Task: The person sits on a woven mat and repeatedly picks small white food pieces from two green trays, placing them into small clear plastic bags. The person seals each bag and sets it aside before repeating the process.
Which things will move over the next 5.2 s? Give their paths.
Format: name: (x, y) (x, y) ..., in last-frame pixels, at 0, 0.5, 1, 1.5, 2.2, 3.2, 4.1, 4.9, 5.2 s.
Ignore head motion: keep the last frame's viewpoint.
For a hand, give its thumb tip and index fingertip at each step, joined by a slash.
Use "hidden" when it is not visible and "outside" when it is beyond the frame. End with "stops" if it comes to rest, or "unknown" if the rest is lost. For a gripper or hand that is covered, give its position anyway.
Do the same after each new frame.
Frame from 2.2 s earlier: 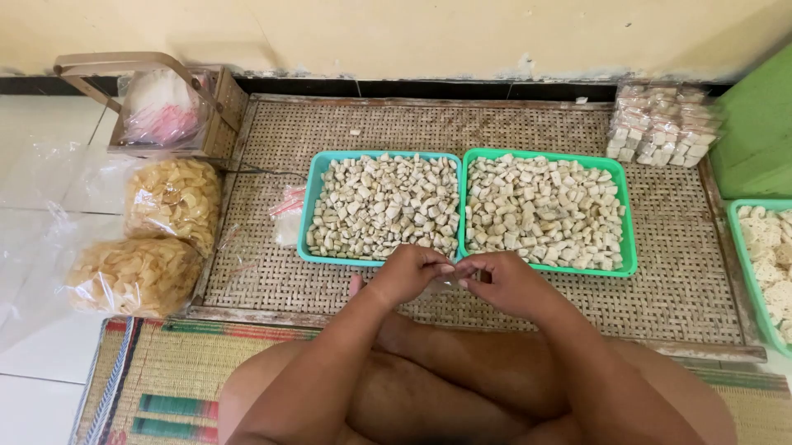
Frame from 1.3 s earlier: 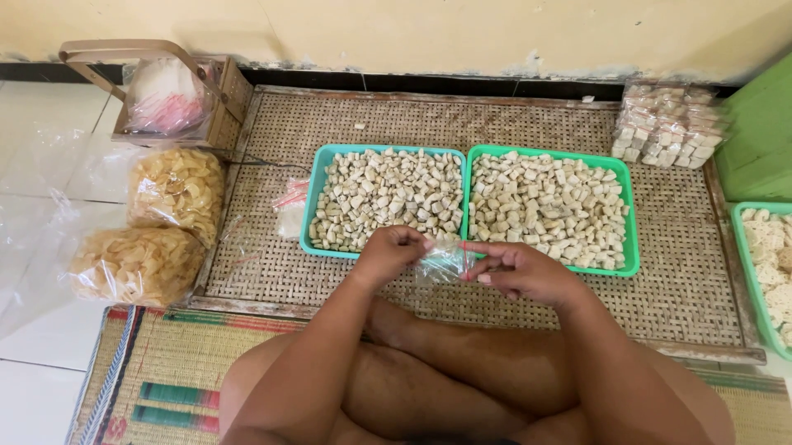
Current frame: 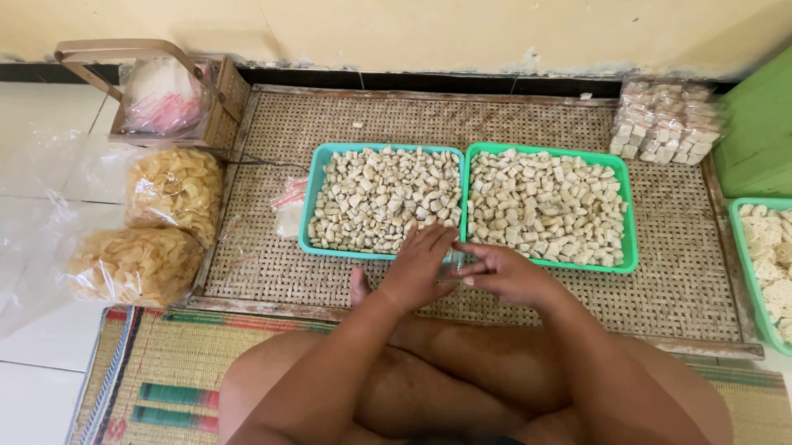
small clear zip bag with red stripe: (454, 260) (444, 266) (439, 265) (398, 218) (355, 200) (431, 232) (447, 249) stops
small white food piece: hidden hidden hidden hidden hidden (466, 234) (457, 256) (450, 255) (441, 262)
left hand: (454, 288)/(459, 233) (453, 288)/(453, 252) (448, 278)/(445, 264) (409, 235)/(397, 216) (367, 214)/(350, 200) (441, 245)/(425, 221) (457, 256)/(460, 256) (456, 253)/(455, 252) (449, 249)/(453, 253)
right hand: (465, 284)/(453, 246) (460, 289)/(445, 261) (467, 292)/(446, 273) (477, 255)/(461, 238) (409, 198)/(400, 183) (470, 239)/(468, 226) (465, 252)/(462, 243) (463, 262)/(456, 255) (460, 263)/(452, 260)

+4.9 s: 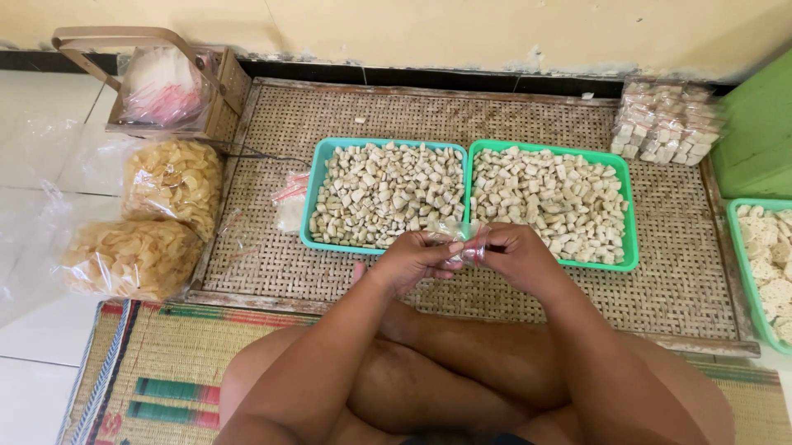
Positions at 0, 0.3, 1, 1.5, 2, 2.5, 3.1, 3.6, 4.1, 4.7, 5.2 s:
small clear zip bag with red stripe: (457, 244) (455, 246) (451, 250) (443, 242) (341, 165) (333, 163) (337, 166) (361, 172) (434, 217) (441, 235) (445, 237)
small white food piece: (455, 248) (447, 255) (440, 253) (428, 244) (328, 176) (320, 182) (324, 184) (346, 189) hidden hidden hidden
small white food piece: hidden hidden hidden hidden hidden hidden hidden (421, 201) (483, 218) (458, 230) (442, 232)
left hand: (462, 246)/(460, 245) (456, 242)/(458, 246) (447, 251)/(457, 240) (435, 242)/(442, 230) (331, 173)/(332, 167) (315, 160)/(322, 162) (294, 156)/(329, 160) (326, 160)/(350, 165) (425, 220)/(434, 210) (454, 241)/(449, 229) (454, 244)/(449, 235)
right hand: (469, 255)/(462, 248) (465, 256)/(457, 253) (463, 261)/(455, 260) (463, 260)/(460, 233) (449, 224)/(447, 215) (406, 213)/(389, 200) (405, 217)/(403, 209) (423, 202)/(424, 193) (493, 223)/(498, 212) (469, 230)/(469, 224) (464, 241)/(460, 233)

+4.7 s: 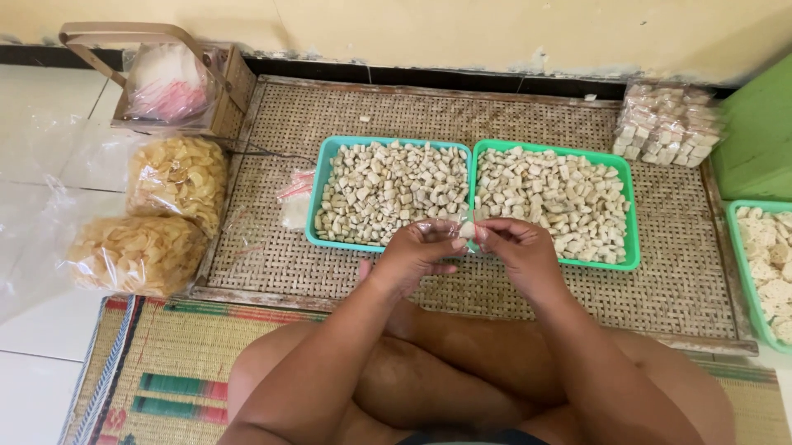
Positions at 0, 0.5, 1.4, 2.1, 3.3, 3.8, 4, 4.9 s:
small clear zip bag with red stripe: (450, 235) (454, 237) (464, 242) (464, 250) (377, 178) (377, 184) stops
small white food piece: (467, 230) (451, 232) (443, 229) (446, 235) (351, 176) (352, 176) (354, 175) (360, 179)
left hand: (463, 241)/(458, 229) (463, 244)/(458, 235) (449, 238)/(455, 234) (456, 238)/(462, 240) (354, 174)/(367, 178) (356, 173)/(369, 176) (358, 171)/(371, 174) (362, 177)/(374, 178)
right hand: (478, 230)/(478, 225) (473, 241)/(469, 233) (478, 247)/(464, 255) (481, 255)/(473, 272) (456, 213)/(453, 202) (419, 203)/(420, 194) (421, 207)/(423, 196) (430, 225)/(429, 218)

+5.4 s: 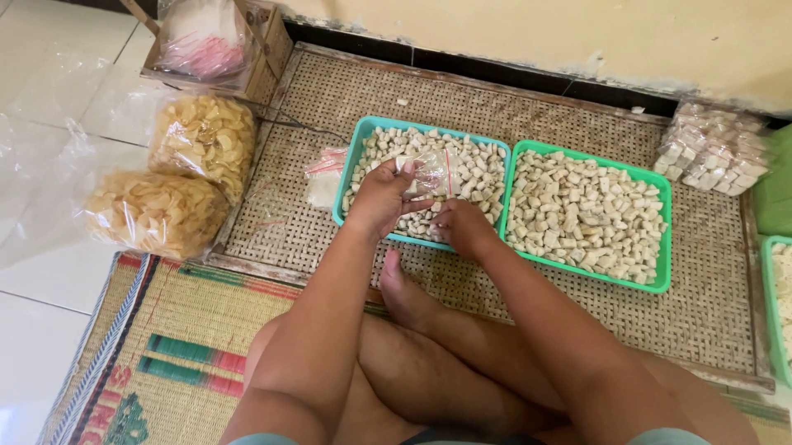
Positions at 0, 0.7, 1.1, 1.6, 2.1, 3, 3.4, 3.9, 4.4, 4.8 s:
small clear zip bag with red stripe: (427, 174) (489, 222) (500, 234) (509, 234) (511, 238) (518, 237) (509, 238) (499, 235) (443, 186) (435, 171)
small white food piece: (403, 163) (464, 199) (474, 211) (485, 216) (491, 221) (496, 224) (486, 225) (477, 214) (419, 170) (413, 167)
small white food piece: hidden (535, 235) (532, 239) (515, 235) (508, 236) (503, 238) (495, 238) hidden hidden hidden
left hand: (408, 162)/(417, 165) (474, 201)/(486, 211) (481, 213)/(492, 221) (494, 219)/(504, 222) (499, 221)/(509, 226) (510, 238)/(514, 234) (500, 237)/(498, 229) (487, 216)/(486, 218) (424, 168)/(430, 176) (414, 161)/(421, 161)
right hand: (436, 232)/(433, 224) (538, 247)/(548, 236) (536, 248)/(544, 236) (523, 240)/(523, 229) (519, 239)/(522, 238) (514, 241)/(514, 237) (519, 242)/(515, 236) (511, 246)/(511, 224) (551, 217)/(554, 194) (512, 228)/(511, 213)

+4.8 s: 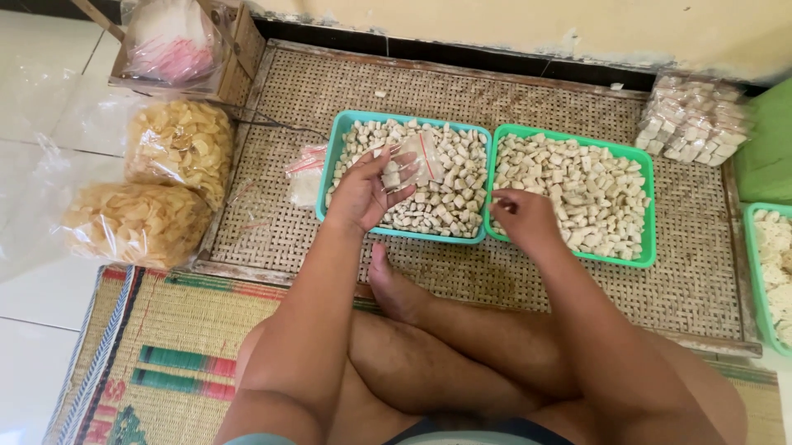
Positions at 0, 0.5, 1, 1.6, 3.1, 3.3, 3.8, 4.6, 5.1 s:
small clear zip bag with red stripe: (410, 161) (406, 164) (431, 178) (463, 212) (394, 156) (392, 156) (393, 154) (411, 166) (452, 201)
small white food piece: (386, 158) (381, 156) (404, 167) (444, 193) hidden hidden hidden hidden hidden
small white food piece: hidden hidden (493, 186) (493, 219) (391, 171) (389, 170) (390, 169) (406, 178) (444, 211)
small white food piece: hidden hidden hidden hidden hidden hidden hidden (439, 159) (484, 206)
left hand: (387, 152)/(395, 151) (391, 154)/(397, 150) (414, 166)/(422, 163) (455, 195)/(463, 192) (370, 146)/(379, 145) (367, 146)/(376, 143) (369, 144)/(378, 140) (386, 146)/(399, 148) (437, 179)/(446, 179)
right hand: (491, 213)/(489, 197) (453, 205)/(447, 196) (497, 188)/(500, 181) (491, 223)/(492, 208) (506, 211)/(498, 198) (489, 214)/(487, 203) (440, 191)/(437, 182) (440, 177)/(442, 167) (484, 208)/(490, 201)

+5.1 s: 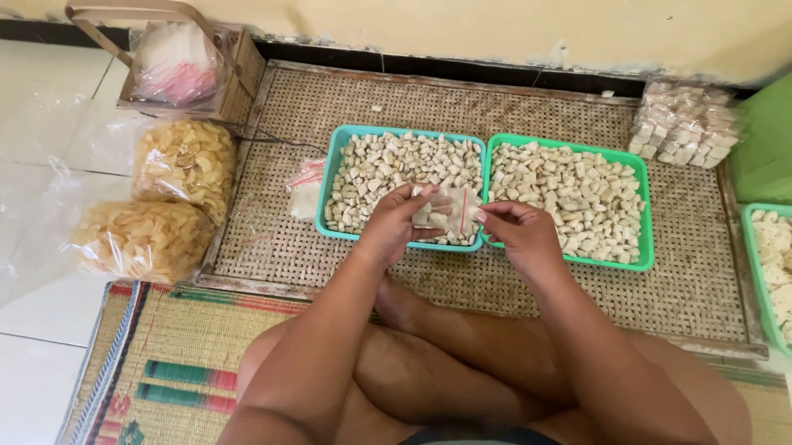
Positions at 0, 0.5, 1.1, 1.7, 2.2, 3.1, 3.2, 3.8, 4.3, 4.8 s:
small clear zip bag with red stripe: (445, 210) (453, 220) (451, 218) (446, 212) (403, 179) (405, 177) (406, 180) (404, 179) (402, 179) (422, 185)
small white food piece: hidden (433, 205) (426, 202) (418, 197) (376, 174) (379, 171) (380, 173) (378, 172) (376, 171) (393, 177)
small white food piece: (438, 220) hidden hidden hidden hidden (402, 191) (403, 193) (401, 192) (399, 192) (417, 198)
small white food piece: (478, 214) (464, 212) (450, 205) (438, 195) (394, 169) (395, 166) (396, 168) (395, 167) (393, 166) (410, 172)
left hand: (431, 189)/(439, 189) (456, 213)/(449, 202) (454, 215)/(443, 202) (445, 202)/(437, 190) (402, 172)/(396, 165) (402, 168)/(397, 166) (403, 171)/(397, 169) (403, 171)/(396, 169) (401, 170)/(394, 167) (419, 175)/(413, 174)
right hand: (478, 216)/(483, 209) (470, 219)/(475, 212) (463, 224)/(463, 217) (470, 217)/(466, 202) (484, 211)/(482, 200) (456, 202)/(454, 193) (452, 205)/(451, 196) (445, 207)/(443, 199) (437, 214)/(442, 202) (471, 201)/(472, 185)

